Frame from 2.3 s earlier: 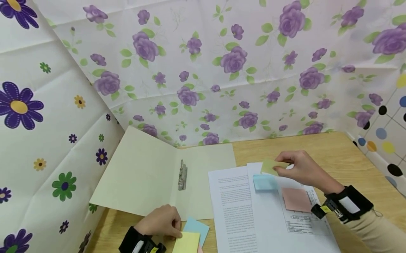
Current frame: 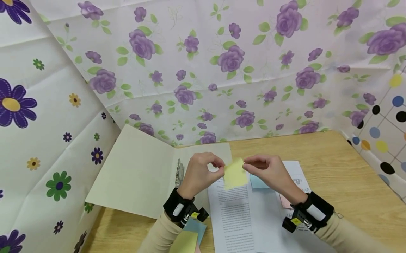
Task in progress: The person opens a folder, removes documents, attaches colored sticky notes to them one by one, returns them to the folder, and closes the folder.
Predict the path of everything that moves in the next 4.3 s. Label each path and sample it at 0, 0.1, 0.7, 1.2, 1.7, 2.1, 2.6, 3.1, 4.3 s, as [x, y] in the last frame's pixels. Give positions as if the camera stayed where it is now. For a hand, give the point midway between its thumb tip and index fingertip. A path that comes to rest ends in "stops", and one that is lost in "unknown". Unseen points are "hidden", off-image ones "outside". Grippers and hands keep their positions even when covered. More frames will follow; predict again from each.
yellow sticky note: [235, 174] [236, 178] [234, 183] [231, 182] [230, 192] [230, 196] stops
left hand: [221, 165] [221, 169] [220, 172] [219, 172] [215, 179] [214, 183] [215, 186] stops
right hand: [240, 164] [240, 165] [237, 172] [235, 175] [234, 182] [233, 185] [232, 185] [227, 186] [235, 183]

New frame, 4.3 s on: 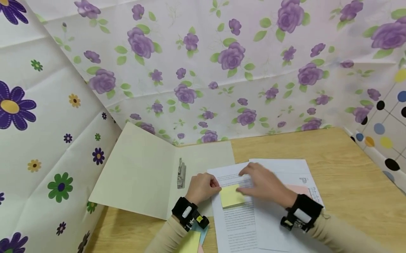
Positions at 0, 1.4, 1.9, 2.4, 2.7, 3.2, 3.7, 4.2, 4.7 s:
printed form with blue and pink notes: [280, 209] [293, 201] [293, 197] [283, 188] [264, 193] [250, 204] stops
left hand: [216, 187] [216, 187] [216, 186] [205, 180] [189, 177] [193, 183] [206, 190] [208, 193] [210, 197]
right hand: [236, 182] [293, 169] [292, 165] [280, 154] [262, 160] [249, 176] [249, 173] [252, 165] [278, 166]

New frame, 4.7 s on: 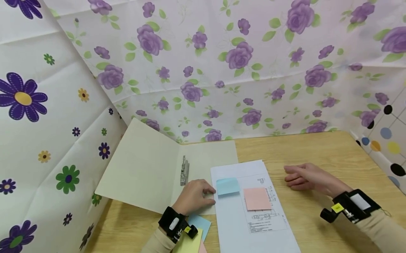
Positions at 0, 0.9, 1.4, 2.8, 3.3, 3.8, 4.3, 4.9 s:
printed form with blue and pink notes: [252, 207] [252, 206] [253, 205] [258, 198] [271, 193] [288, 180] [274, 172] [262, 172]
cream folder with metal clip: [179, 175] [179, 175] [179, 175] [179, 175] [194, 173] [216, 175] stops
left hand: [213, 196] [213, 197] [213, 197] [186, 201] [202, 198] [225, 201] stops
right hand: [282, 167] [259, 173] [252, 175] [259, 170] [275, 164] [296, 152] [278, 146] [262, 148]

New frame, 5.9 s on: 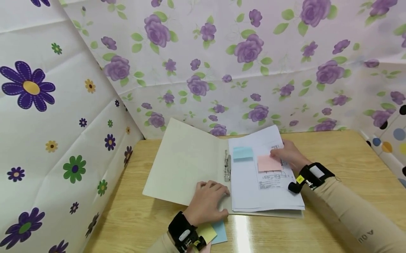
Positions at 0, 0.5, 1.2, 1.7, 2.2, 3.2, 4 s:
right hand: [267, 148] [269, 149] [266, 153] [267, 143] [242, 142] [222, 154] [219, 169]

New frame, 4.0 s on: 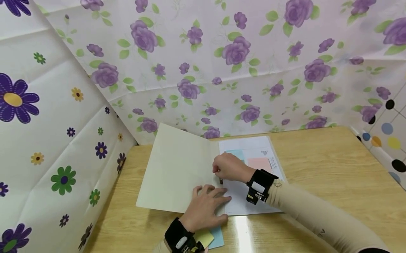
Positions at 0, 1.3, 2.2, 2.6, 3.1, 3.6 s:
left hand: [226, 204] [226, 204] [222, 195] [124, 152] [153, 165] [176, 157]
right hand: [213, 171] [220, 187] [218, 185] [218, 185] [220, 185] [236, 170]

